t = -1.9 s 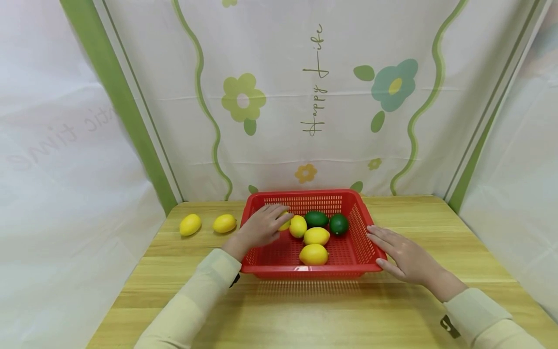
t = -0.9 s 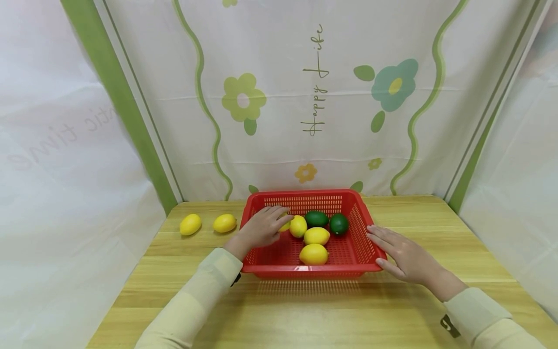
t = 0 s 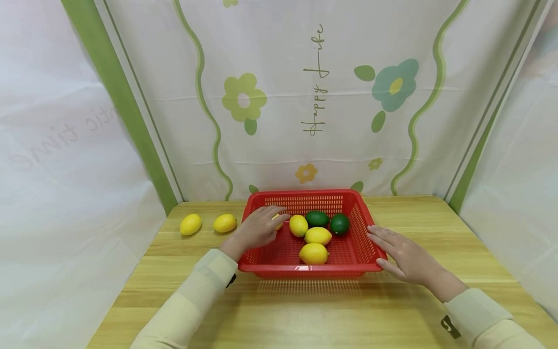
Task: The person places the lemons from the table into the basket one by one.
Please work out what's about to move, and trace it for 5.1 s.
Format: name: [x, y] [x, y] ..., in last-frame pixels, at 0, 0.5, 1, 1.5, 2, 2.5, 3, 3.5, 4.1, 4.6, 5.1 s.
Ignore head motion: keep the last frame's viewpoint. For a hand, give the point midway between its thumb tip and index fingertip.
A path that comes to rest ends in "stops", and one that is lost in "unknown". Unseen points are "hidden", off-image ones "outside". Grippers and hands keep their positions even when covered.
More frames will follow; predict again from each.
left hand: [283, 224] [271, 217] [253, 210] [239, 209] [235, 213] [235, 216] [233, 218] [233, 220] stops

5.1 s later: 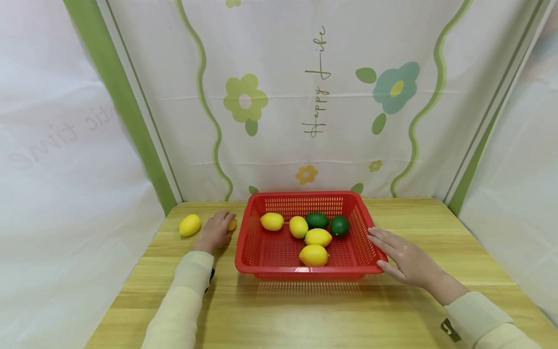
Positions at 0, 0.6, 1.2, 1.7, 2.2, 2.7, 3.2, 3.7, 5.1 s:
yellow lemon: [227, 224] [226, 223] [225, 219] [224, 215] [222, 212] [221, 212] [221, 212] [228, 211] [266, 211]
left hand: [232, 224] [232, 222] [228, 219] [227, 217] [224, 214] [223, 214] [224, 213] [231, 213] [269, 213]

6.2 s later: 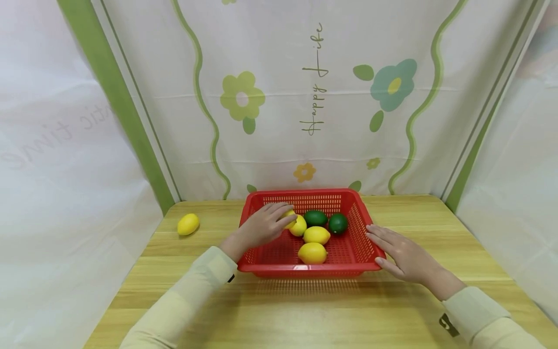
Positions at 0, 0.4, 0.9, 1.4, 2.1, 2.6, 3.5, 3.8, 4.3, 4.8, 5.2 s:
yellow lemon: [285, 218] [287, 222] [290, 226] [290, 227] [284, 238] stops
left hand: [291, 223] [292, 226] [296, 230] [296, 231] [292, 231] [285, 226] [260, 215] [248, 211] [220, 207] [198, 209] [191, 212]

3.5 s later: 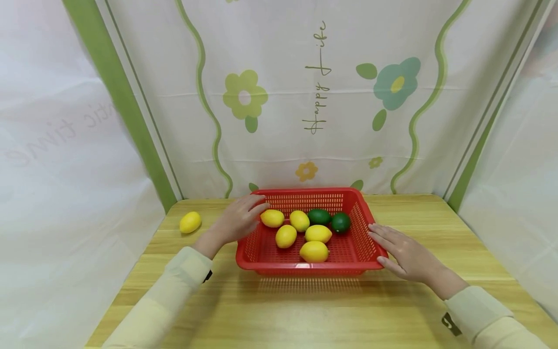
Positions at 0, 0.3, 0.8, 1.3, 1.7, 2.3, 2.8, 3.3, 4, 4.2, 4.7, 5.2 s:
left hand: [262, 213] [250, 209] [223, 206] [200, 208] [194, 210] [191, 215] [189, 218] [189, 222] [192, 222] stops

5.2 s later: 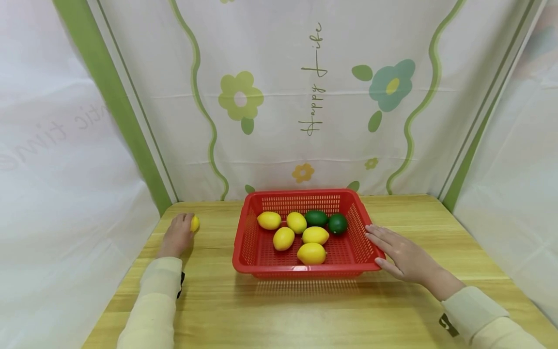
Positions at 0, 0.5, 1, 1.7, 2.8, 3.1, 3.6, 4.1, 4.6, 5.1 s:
yellow lemon: [189, 224] [189, 220] [190, 214] [192, 209] [202, 203] [208, 200] [220, 198] [239, 198] [256, 203] [270, 208]
left hand: [190, 224] [188, 220] [189, 216] [193, 211] [201, 205] [207, 203] [221, 202] [238, 202] [254, 207] [269, 212]

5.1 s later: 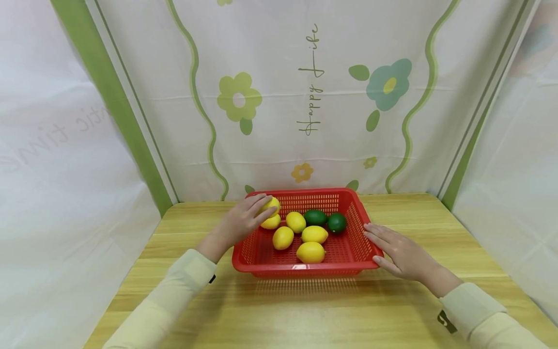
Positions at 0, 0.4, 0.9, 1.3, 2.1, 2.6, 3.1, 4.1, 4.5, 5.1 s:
yellow lemon: [269, 207] [280, 212] [289, 217] [290, 221] [295, 228] [296, 238] [294, 247] stops
left hand: [268, 212] [278, 218] [288, 224] [291, 228] [296, 234] [295, 234] [293, 235] [285, 231] [278, 229] [267, 225]
right hand: [370, 247] [369, 247] [369, 248] [371, 249] [370, 248] [370, 248] [369, 247] [370, 246] [374, 242] [377, 232]

